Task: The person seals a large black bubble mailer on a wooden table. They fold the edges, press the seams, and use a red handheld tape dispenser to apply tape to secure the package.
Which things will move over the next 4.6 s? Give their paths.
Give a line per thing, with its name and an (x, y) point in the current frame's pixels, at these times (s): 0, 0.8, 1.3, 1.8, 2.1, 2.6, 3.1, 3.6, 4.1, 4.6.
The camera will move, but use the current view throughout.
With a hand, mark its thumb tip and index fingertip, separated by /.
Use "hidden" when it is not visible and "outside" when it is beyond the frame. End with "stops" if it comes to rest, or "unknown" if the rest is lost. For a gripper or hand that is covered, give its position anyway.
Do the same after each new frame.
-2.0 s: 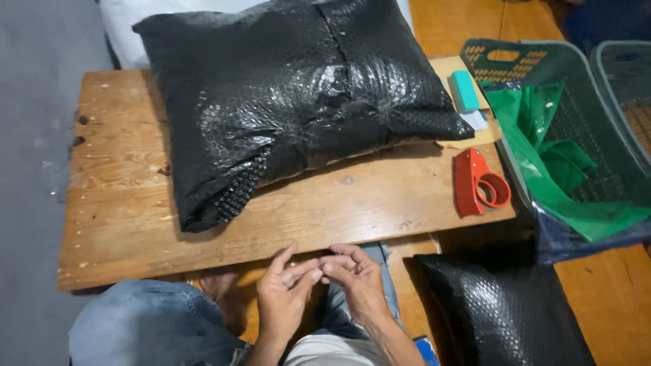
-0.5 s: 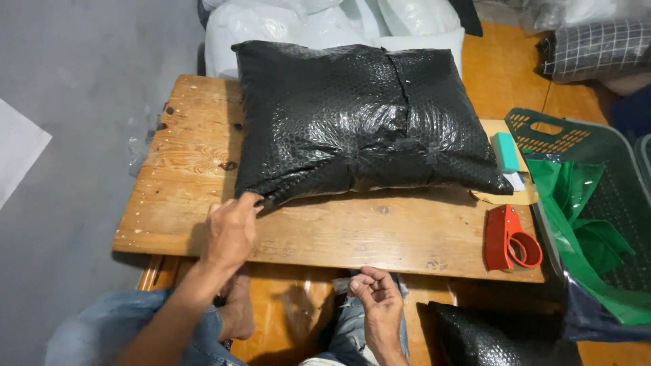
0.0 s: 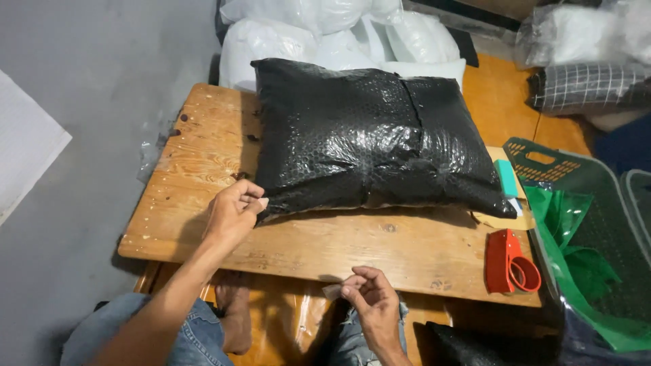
piece of clear tape: (332, 292) (260, 181) (252, 187) (257, 190) (255, 189) (257, 188) (259, 187) (260, 181) stops
left hand: (264, 200)/(264, 198) (264, 197)/(257, 185) (263, 200)/(253, 188) (264, 199)/(252, 189) (262, 200)/(251, 190) (262, 199)/(251, 191) (262, 196)/(248, 188) (263, 193)/(250, 186) (259, 193)/(239, 186) (258, 192)/(244, 191)
right hand: (343, 288)/(352, 270) (263, 175)/(245, 139) (259, 186)/(232, 152) (260, 187)/(236, 158) (260, 186)/(236, 156) (265, 196)/(236, 128) (265, 193)/(257, 144) (267, 194)/(260, 150) (267, 190)/(262, 155) (259, 187)/(262, 146)

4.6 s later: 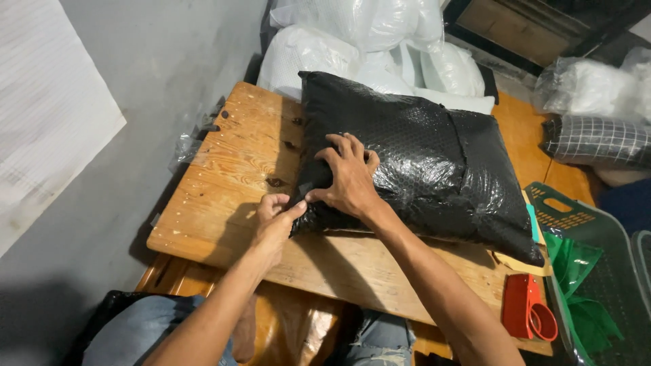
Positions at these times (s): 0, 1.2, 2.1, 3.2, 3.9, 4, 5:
large black bubble mailer: (412, 165) (414, 165) (414, 166) (411, 170) (415, 173) (414, 172) (397, 172)
left hand: (302, 204)/(285, 199) (299, 188)/(292, 198) (304, 192)/(287, 194) (287, 238)/(276, 217) (309, 212)/(289, 197) (309, 211)/(287, 195) (322, 107)/(300, 127)
right hand: (309, 201)/(318, 160) (309, 182)/(318, 166) (317, 204)/(316, 169) (324, 203)/(318, 171) (432, 191)/(465, 163) (433, 190)/(464, 162) (522, 157)/(505, 177)

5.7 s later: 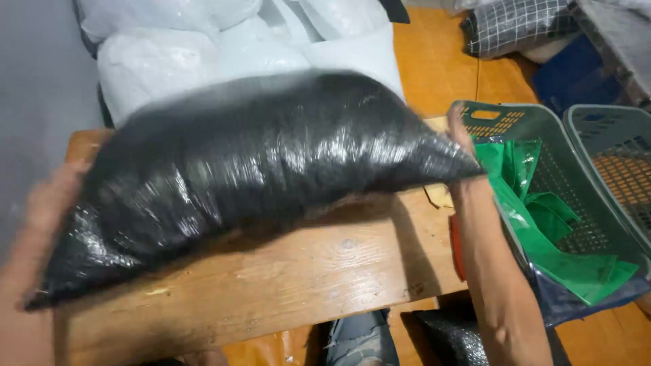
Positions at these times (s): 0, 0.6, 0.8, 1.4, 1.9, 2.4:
large black bubble mailer: (259, 168) (262, 196) (257, 199) (253, 193) (252, 195) (258, 193)
left hand: (98, 197)/(96, 171) (214, 249)/(164, 179) (232, 251)/(179, 174) (237, 248)/(195, 175) (315, 147)/(302, 121) (319, 152)/(303, 131)
right hand: (434, 140)/(397, 149) (376, 200)/(388, 162) (307, 212)/(325, 163) (323, 91)/(341, 83) (335, 95)/(352, 92) (324, 102)/(353, 90)

